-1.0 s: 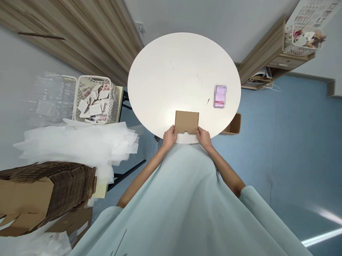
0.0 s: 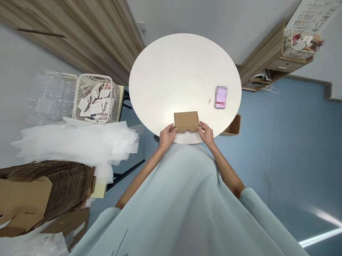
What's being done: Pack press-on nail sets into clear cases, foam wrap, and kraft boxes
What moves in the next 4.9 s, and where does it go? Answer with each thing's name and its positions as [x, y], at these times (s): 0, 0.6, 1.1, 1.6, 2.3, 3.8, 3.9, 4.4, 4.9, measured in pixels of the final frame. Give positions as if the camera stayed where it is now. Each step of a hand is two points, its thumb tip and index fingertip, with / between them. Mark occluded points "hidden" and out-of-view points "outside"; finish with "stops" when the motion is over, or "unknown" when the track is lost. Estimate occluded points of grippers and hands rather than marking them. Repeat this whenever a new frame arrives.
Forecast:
small kraft box: [186, 122] [186, 122] [184, 121] [185, 121] [183, 130] [253, 158] [257, 159] [268, 150] [262, 120]
left hand: [176, 129]/[175, 124] [174, 121]/[174, 118] [174, 121]/[173, 120] [174, 121]/[173, 121] [175, 136]/[172, 133] [248, 165]/[236, 156] [252, 165]/[241, 157] [260, 144]/[251, 142] [259, 125]/[252, 127]
right hand: [198, 127]/[196, 125] [198, 120]/[197, 116] [198, 118]/[195, 116] [197, 117]/[195, 115] [195, 136]/[193, 135] [263, 170]/[257, 169] [269, 171]/[262, 171] [283, 154]/[278, 155] [272, 124]/[267, 128]

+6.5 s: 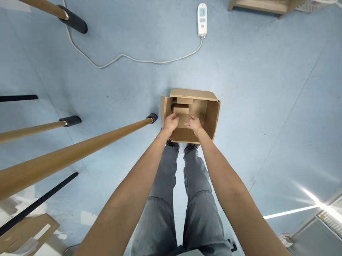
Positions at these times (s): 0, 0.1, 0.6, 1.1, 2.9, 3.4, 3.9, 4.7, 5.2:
large open cardboard carton: [191, 116] [191, 116] [191, 116] [191, 116] [193, 119] [190, 114] [188, 119] [176, 164] [176, 164]
right hand: [188, 118]/[187, 114] [188, 124]/[188, 120] [204, 189]/[201, 180] [215, 218]/[213, 210] unknown

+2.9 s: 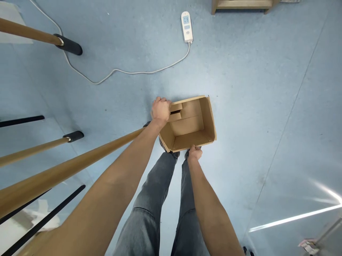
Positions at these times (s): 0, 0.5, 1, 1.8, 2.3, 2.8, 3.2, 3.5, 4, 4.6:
large open cardboard carton: [188, 124] [184, 120] [181, 125] [168, 174] stops
left hand: [170, 106]/[172, 108] [157, 135]/[157, 134] [161, 148]/[163, 147] unknown

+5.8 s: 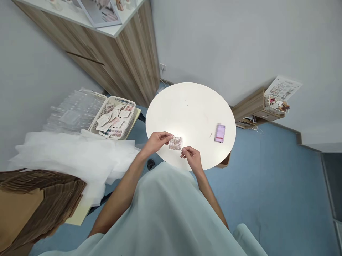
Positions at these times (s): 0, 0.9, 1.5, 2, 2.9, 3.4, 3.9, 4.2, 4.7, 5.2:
press-on nail card: [176, 144] [164, 146] [163, 142] [162, 144] [164, 146] [166, 145] [169, 148] [170, 148] [171, 147] [177, 147]
left hand: [175, 136]/[173, 138] [163, 145]/[171, 136] [159, 139]/[161, 136] [157, 140]/[166, 134] [167, 145]/[165, 136] [163, 142]/[162, 141] [166, 147]/[166, 144] [168, 151]/[166, 152] [167, 143]/[168, 143] [174, 145]/[172, 139]
right hand: [182, 149]/[181, 152] [171, 151]/[171, 152] [169, 148]/[171, 153] [168, 150]/[170, 156] [168, 152]/[167, 154] [172, 153]/[173, 154] [174, 146]/[176, 149] [176, 146]/[178, 149] [178, 151]/[177, 149] [182, 154]/[181, 152]

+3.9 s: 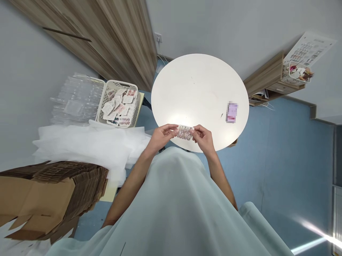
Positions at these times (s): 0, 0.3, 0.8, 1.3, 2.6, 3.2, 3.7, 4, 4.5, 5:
press-on nail card: [185, 132] [186, 132] [186, 131] [191, 131] [173, 129] [167, 129] stops
clear plastic hinged case: hidden hidden hidden hidden hidden hidden [69, 110] [74, 109] [99, 108] [158, 127]
left hand: [181, 131]/[179, 128] [183, 135]/[180, 136] [181, 127]/[181, 127] [189, 128]/[185, 122] [172, 130]/[169, 131] [139, 126]/[141, 123] [77, 111]/[63, 103] [81, 113]/[67, 105] [105, 117]/[94, 100] [158, 138]/[159, 119]
right hand: [190, 129]/[191, 133] [191, 129]/[192, 132] [194, 135]/[192, 133] [198, 138]/[197, 135] [177, 125]/[178, 128] [162, 123]/[164, 123] [114, 116]/[120, 116] [116, 118]/[122, 119] [113, 122]/[123, 117] [155, 134]/[162, 116]

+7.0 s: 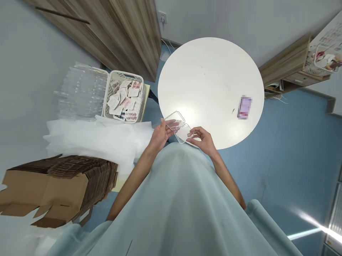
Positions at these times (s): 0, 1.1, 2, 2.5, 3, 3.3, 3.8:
press-on nail card: [173, 124] [178, 125] [206, 130] [201, 136] [200, 138] [197, 142] [193, 139]
clear plastic hinged case: [178, 127] [149, 136] [196, 130] [201, 129] [201, 131] [197, 133] [192, 136]
left hand: [165, 116]/[176, 121] [144, 135]/[147, 131] [194, 127]/[196, 126] [199, 126]/[201, 124] [198, 129]/[201, 127] [194, 133]/[197, 130] [184, 126]/[191, 127]
right hand: [187, 139]/[190, 132] [178, 128]/[180, 122] [208, 131]/[211, 127] [203, 136]/[202, 132] [209, 128]/[208, 125] [206, 119]/[203, 125] [203, 129]/[200, 128]

